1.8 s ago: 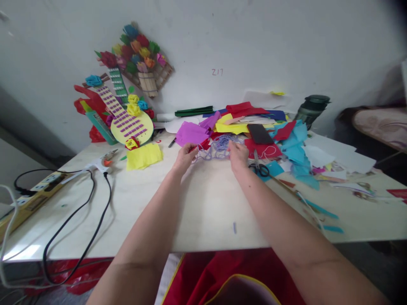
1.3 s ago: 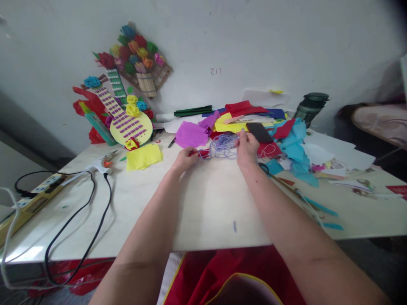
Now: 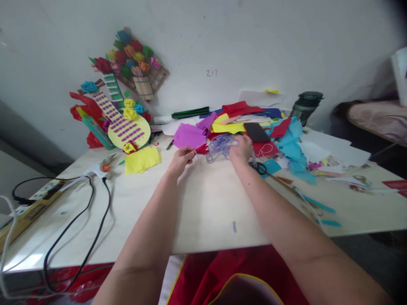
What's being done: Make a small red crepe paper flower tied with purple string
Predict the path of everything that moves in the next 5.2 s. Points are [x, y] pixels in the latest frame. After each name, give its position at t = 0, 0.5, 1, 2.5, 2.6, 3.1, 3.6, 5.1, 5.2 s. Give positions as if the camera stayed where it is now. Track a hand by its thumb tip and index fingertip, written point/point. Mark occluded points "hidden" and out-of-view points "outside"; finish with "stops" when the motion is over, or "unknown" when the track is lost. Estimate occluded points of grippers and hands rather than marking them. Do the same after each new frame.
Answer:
folded red crepe paper: [199, 150] [200, 149] [199, 149] [204, 150] [204, 150] [208, 152] [209, 153] [214, 165] [215, 165]
left hand: [196, 153]/[195, 153] [196, 153]/[195, 151] [196, 153]/[194, 152] [201, 153]/[202, 147] [201, 154]/[203, 147] [203, 155]/[206, 150] [204, 156]/[204, 152] [209, 165]/[209, 157] [210, 166]/[209, 157]
right hand: [234, 145]/[233, 139] [214, 149]/[213, 145] [202, 158]/[205, 162] [203, 153]/[206, 155] [204, 153]/[206, 155] [206, 153]/[209, 155] [205, 152]/[212, 155] [214, 158]/[212, 156] [214, 159]/[213, 159]

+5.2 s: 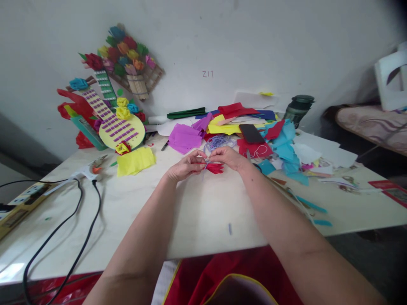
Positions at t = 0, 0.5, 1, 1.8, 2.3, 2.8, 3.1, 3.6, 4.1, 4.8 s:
folded red crepe paper: [211, 167] [211, 168] [211, 169] [212, 169] [207, 167] [207, 169] [205, 168] [205, 169] [205, 168] [201, 169]
left hand: [206, 168]/[205, 159] [206, 168]/[204, 160] [207, 169]/[205, 160] [207, 168]/[204, 160] [204, 162]/[202, 159] [204, 169]/[202, 161] [203, 162]/[202, 159] [206, 167]/[203, 160] [205, 168]/[202, 159] [205, 166]/[205, 170]

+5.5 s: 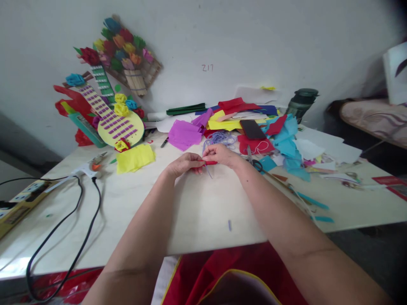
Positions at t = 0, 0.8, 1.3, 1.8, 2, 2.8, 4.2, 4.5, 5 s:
folded red crepe paper: [204, 164] [206, 164] [205, 164] [208, 165] [209, 166] [204, 149] [198, 151] stops
left hand: [206, 164]/[203, 167] [205, 166]/[202, 168] [206, 165]/[202, 168] [207, 168]/[203, 169] [208, 170]/[203, 171] [200, 153]/[198, 157] [201, 154]/[196, 156] [201, 154]/[196, 155] [200, 151]/[193, 151]

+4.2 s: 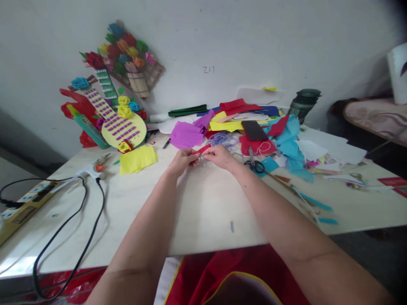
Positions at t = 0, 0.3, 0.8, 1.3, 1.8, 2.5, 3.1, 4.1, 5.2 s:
folded red crepe paper: [200, 152] [200, 152] [200, 150] [200, 146] [210, 153] [208, 150] [197, 147] [201, 159] [200, 158]
left hand: [203, 155]/[197, 157] [203, 155]/[198, 156] [201, 152]/[195, 152] [200, 150]/[195, 148] [206, 156]/[206, 150] [205, 153]/[204, 151] [196, 148]/[194, 148] [204, 161]/[202, 159] [203, 159]/[201, 159]
right hand: [205, 156]/[201, 156] [204, 156]/[200, 156] [206, 157]/[202, 158] [201, 153]/[201, 157] [203, 153]/[211, 154] unknown

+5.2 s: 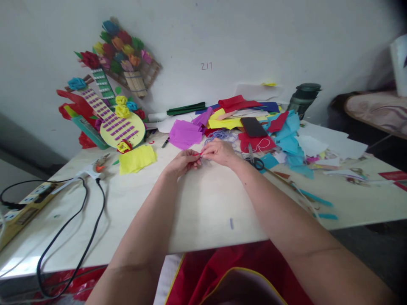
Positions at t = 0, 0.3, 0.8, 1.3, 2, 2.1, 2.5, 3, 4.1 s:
folded red crepe paper: [199, 157] [199, 153] [198, 154] [205, 159] [207, 159] [206, 159] [199, 146] stops
left hand: [201, 157]/[199, 157] [198, 155]/[198, 154] [199, 157]/[198, 155] [204, 160]/[203, 159] [207, 163]/[205, 160] [207, 162]/[206, 160] [198, 151]/[197, 150] [198, 150]/[196, 149] [195, 149]/[194, 150]
right hand: [203, 155]/[201, 156] [203, 156]/[200, 156] [201, 155]/[199, 156] [203, 153]/[202, 154] [204, 153]/[203, 154] [204, 153]/[203, 155] [205, 147]/[203, 148] unknown

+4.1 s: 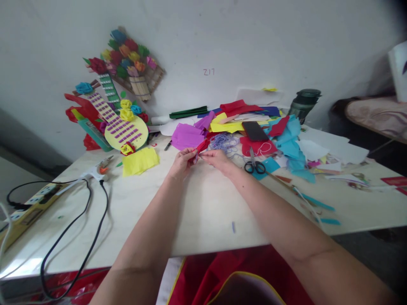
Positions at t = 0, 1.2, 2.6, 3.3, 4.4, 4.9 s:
folded red crepe paper: [200, 149] [199, 160] [208, 163] [199, 152] [205, 162] [212, 165]
left hand: [198, 152]/[196, 153] [203, 160]/[201, 160] [208, 165]/[206, 164] [200, 155]/[197, 154] [209, 163]/[206, 163] [211, 167]/[209, 166]
right hand: [202, 156]/[198, 156] [205, 161]/[203, 163] [207, 156]/[205, 157] stops

